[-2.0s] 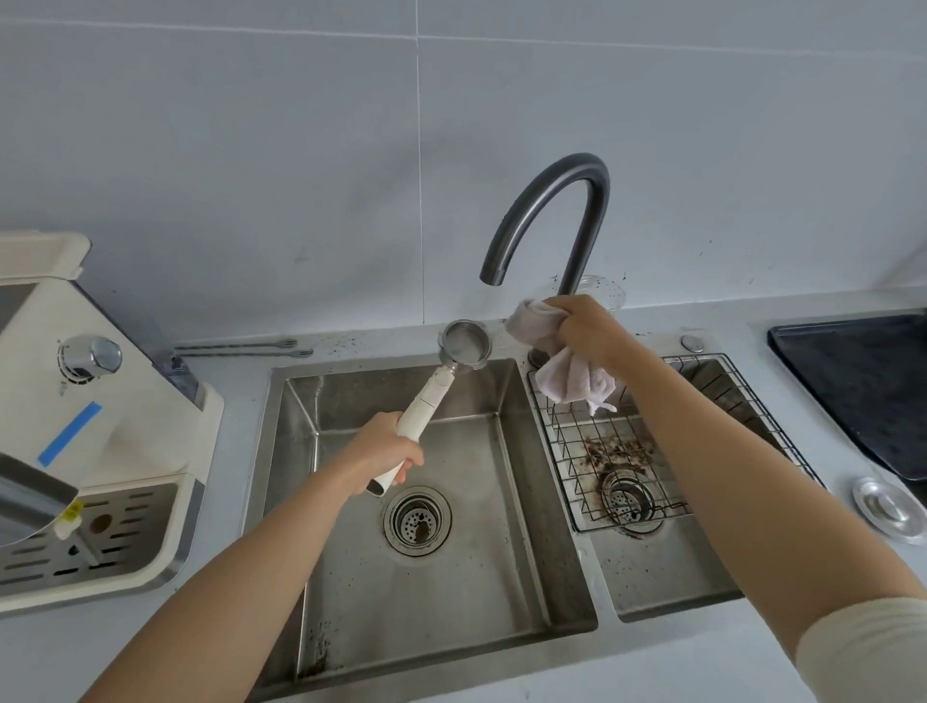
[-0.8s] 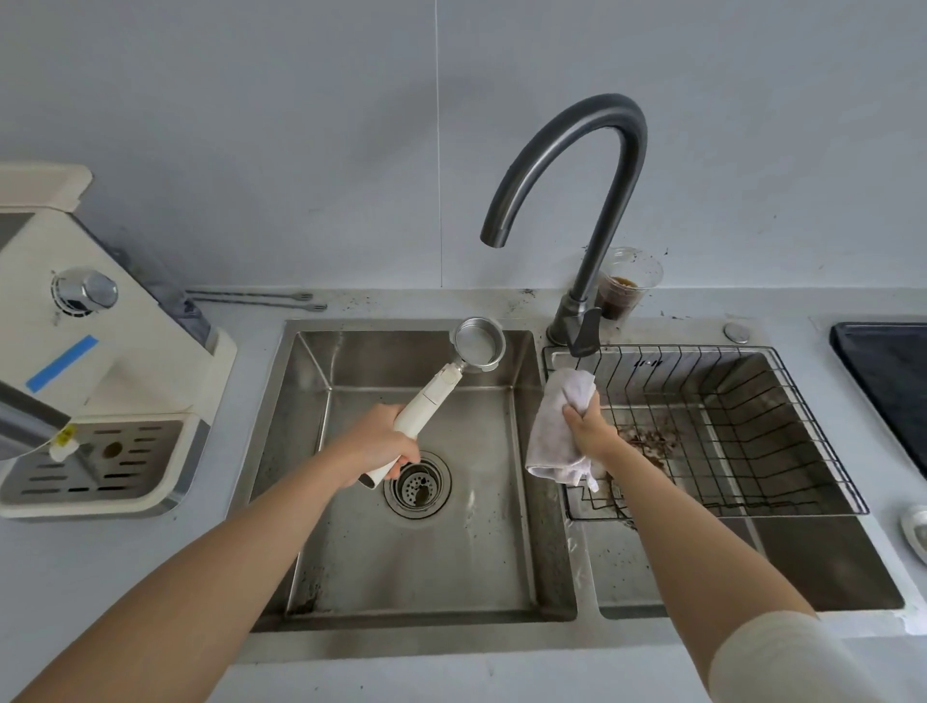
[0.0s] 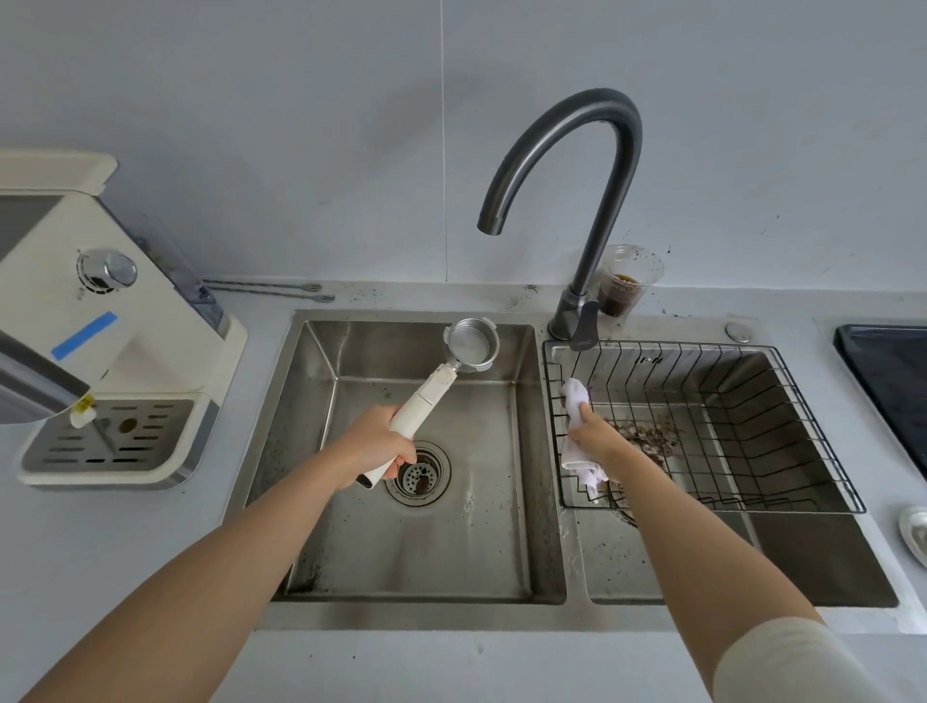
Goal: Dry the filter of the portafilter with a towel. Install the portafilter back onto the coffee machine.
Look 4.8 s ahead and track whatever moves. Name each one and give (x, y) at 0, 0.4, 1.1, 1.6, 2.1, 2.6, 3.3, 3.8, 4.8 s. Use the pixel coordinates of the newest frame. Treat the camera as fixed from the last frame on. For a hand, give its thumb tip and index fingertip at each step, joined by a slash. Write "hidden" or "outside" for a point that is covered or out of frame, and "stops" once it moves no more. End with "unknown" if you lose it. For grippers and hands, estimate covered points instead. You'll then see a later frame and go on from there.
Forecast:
white towel: (578, 439) (586, 445) (603, 441) stops
portafilter with cream handle: (429, 397) (438, 400) (281, 433) (15, 522) outside outside outside outside outside
left hand: (409, 459)/(410, 441) (415, 461)/(415, 445) (250, 503)/(249, 484) outside outside outside outside outside outside
right hand: (574, 432)/(580, 418) (569, 414)/(588, 388) (319, 420)/(339, 349) (43, 527)/(101, 471) outside/(12, 435) outside/(6, 415) (49, 418)/(66, 392) (90, 414)/(96, 404) (35, 417)/(3, 396)

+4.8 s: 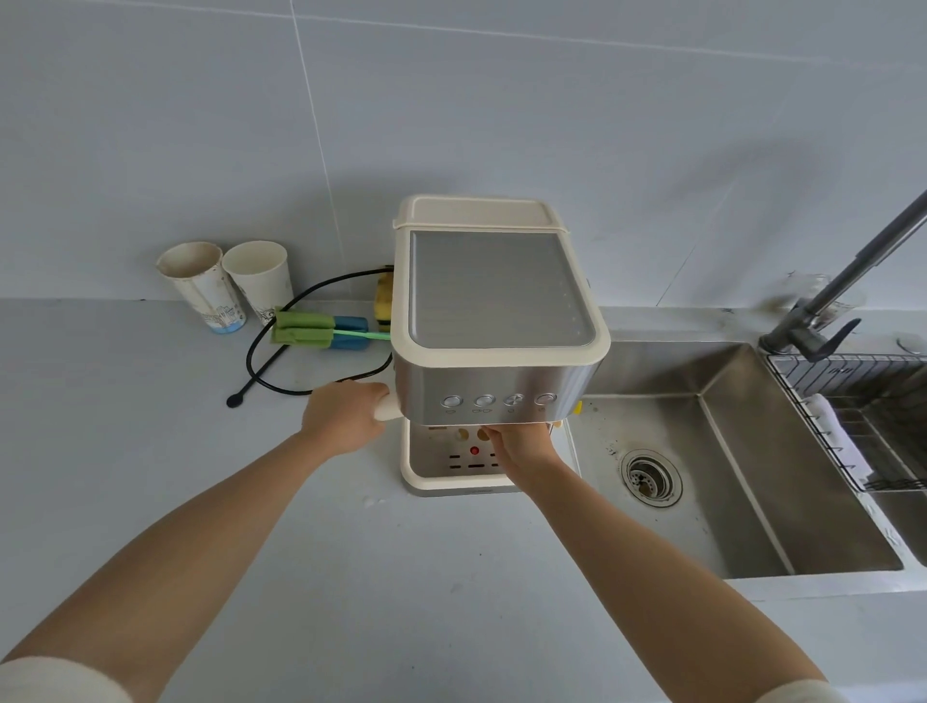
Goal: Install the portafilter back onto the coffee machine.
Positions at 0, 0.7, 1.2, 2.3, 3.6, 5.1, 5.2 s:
portafilter with cream handle: (390, 407) (405, 435) (394, 425) (393, 421) (411, 435) (478, 459) (479, 459)
left hand: (380, 408)/(379, 396) (382, 444)/(381, 427) (377, 436)/(375, 417) (377, 426)/(375, 412) (391, 439)/(379, 423) (479, 491)/(470, 480) (481, 491)/(468, 476)
right hand: (486, 421)/(493, 401) (490, 426)/(494, 418) (460, 421)/(476, 410) (537, 308)/(541, 298) (536, 307)/(553, 312) (537, 309)/(563, 320) (538, 308)/(566, 320)

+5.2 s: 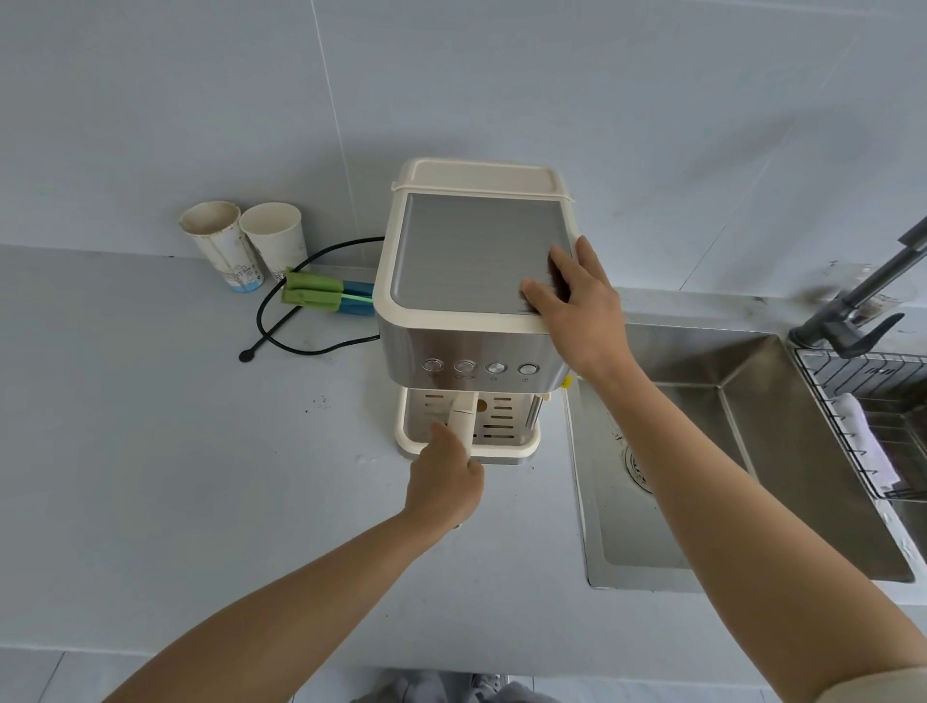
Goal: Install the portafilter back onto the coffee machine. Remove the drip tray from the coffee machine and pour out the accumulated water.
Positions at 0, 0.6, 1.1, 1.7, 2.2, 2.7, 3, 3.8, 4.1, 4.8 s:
portafilter with cream handle: (462, 426) (465, 424) (464, 430) (459, 451) stops
cream drip tray with red float: (469, 426) (469, 426) (469, 426) (469, 426) (469, 426) (467, 428) (468, 429) (473, 476) (480, 516) (484, 571)
slotted metal drip grate: (478, 419) (478, 419) (478, 419) (478, 419) (475, 420) (472, 421) (473, 422) (477, 470) (482, 510) (486, 573)
left hand: (461, 457)/(452, 442) (462, 459)/(447, 435) (481, 454)/(453, 441) (394, 420)/(383, 393) (411, 416)/(405, 413) (401, 425)/(413, 418) (397, 421)/(406, 420) (396, 478)/(408, 475) (396, 520)/(406, 521) (398, 573)/(412, 556)
right hand: (526, 276)/(554, 289) (525, 277)/(548, 294) (525, 275)/(552, 293) (634, 277)/(636, 256) (529, 397)/(545, 393) (528, 433)/(511, 422) (530, 435)/(516, 420) (541, 482)/(528, 462) (551, 527)/(538, 509) (554, 599)/(547, 570)

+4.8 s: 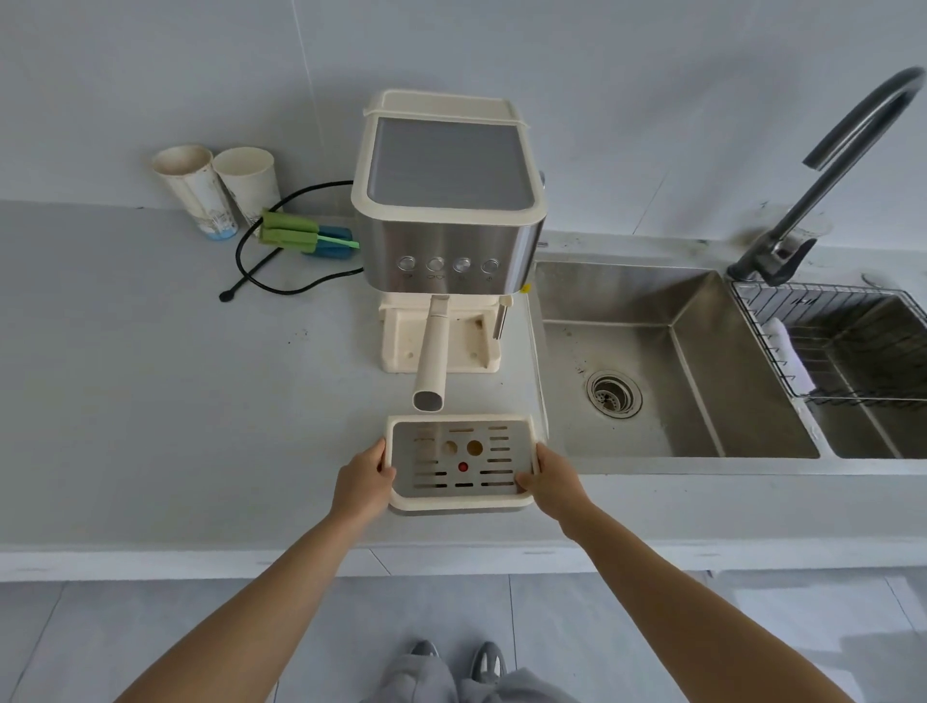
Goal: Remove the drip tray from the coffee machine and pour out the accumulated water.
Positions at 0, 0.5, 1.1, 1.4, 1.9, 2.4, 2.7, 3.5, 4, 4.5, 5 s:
cream drip tray with red float: (461, 462) (460, 461) (460, 461) (460, 461) (460, 461) (460, 461) (457, 460) (474, 457) (567, 434) (677, 360) (682, 331)
slotted metal drip grate: (462, 458) (461, 456) (460, 461) (440, 452) (318, 437) (296, 434) (297, 438) (294, 445) stops
left hand: (384, 465)/(396, 454) (451, 488)/(449, 437) (458, 493)/(448, 451) (437, 483)/(431, 438) (314, 474)/(304, 437) (301, 477)/(285, 456) (306, 476)/(284, 449) (442, 505)/(423, 424) (524, 478)/(515, 393) (651, 389)/(616, 311) (666, 333)/(638, 282)
right hand: (522, 479)/(516, 460) (487, 490)/(488, 450) (478, 500)/(470, 454) (461, 486)/(450, 438) (379, 466)/(365, 420) (481, 504)/(487, 397) (504, 509)/(517, 396) (518, 510)/(526, 423) (613, 489)/(616, 410) (721, 408)/(716, 354) (717, 367)/(719, 342)

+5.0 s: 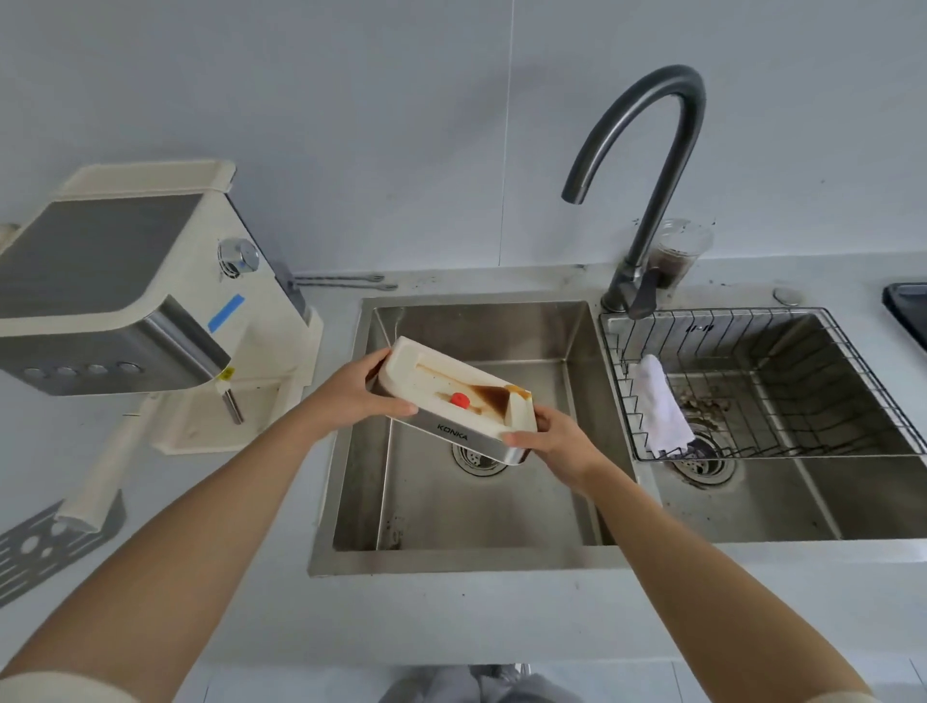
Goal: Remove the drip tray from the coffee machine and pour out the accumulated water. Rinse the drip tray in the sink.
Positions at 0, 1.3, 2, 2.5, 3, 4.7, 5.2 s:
cream drip tray with red float: (458, 401) (468, 402) (482, 378) (474, 344) (478, 342) (521, 335) (524, 334)
left hand: (416, 412)/(406, 346) (449, 338)/(411, 353) (443, 330)/(418, 351) (422, 333)/(429, 342) (432, 345)/(434, 344) (475, 340)/(475, 339) (478, 339)/(478, 338)
right hand: (496, 445)/(503, 412) (515, 390)/(498, 438) (526, 364)/(518, 401) (513, 390)/(528, 332) (585, 331)/(604, 331) (633, 302)/(640, 301) unknown

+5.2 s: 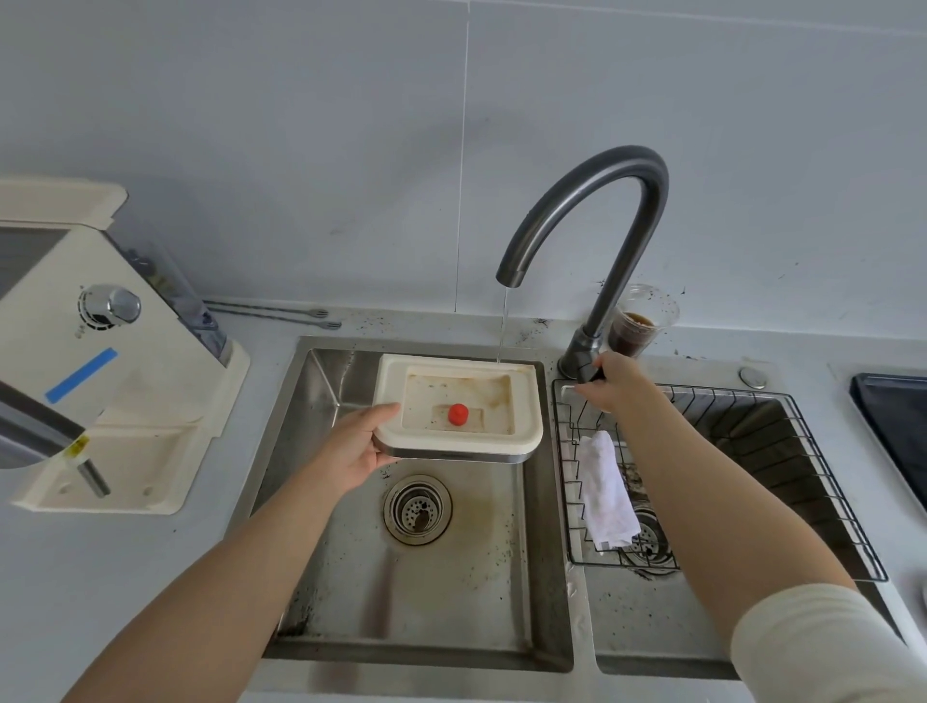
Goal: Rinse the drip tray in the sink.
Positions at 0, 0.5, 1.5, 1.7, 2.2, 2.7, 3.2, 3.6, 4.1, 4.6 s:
cream drip tray with red float: (458, 407) (469, 412) (448, 404) (472, 399) (490, 411) (515, 412) (513, 396) (507, 376) (478, 368) (496, 368)
left hand: (404, 409)/(406, 408) (412, 415)/(418, 411) (393, 414)/(403, 409) (413, 394)/(427, 404) (433, 400)/(446, 414) (451, 399)/(468, 416) (448, 376)/(461, 390) (443, 359)/(451, 371) (419, 352)/(420, 355) (436, 350)/(438, 349)

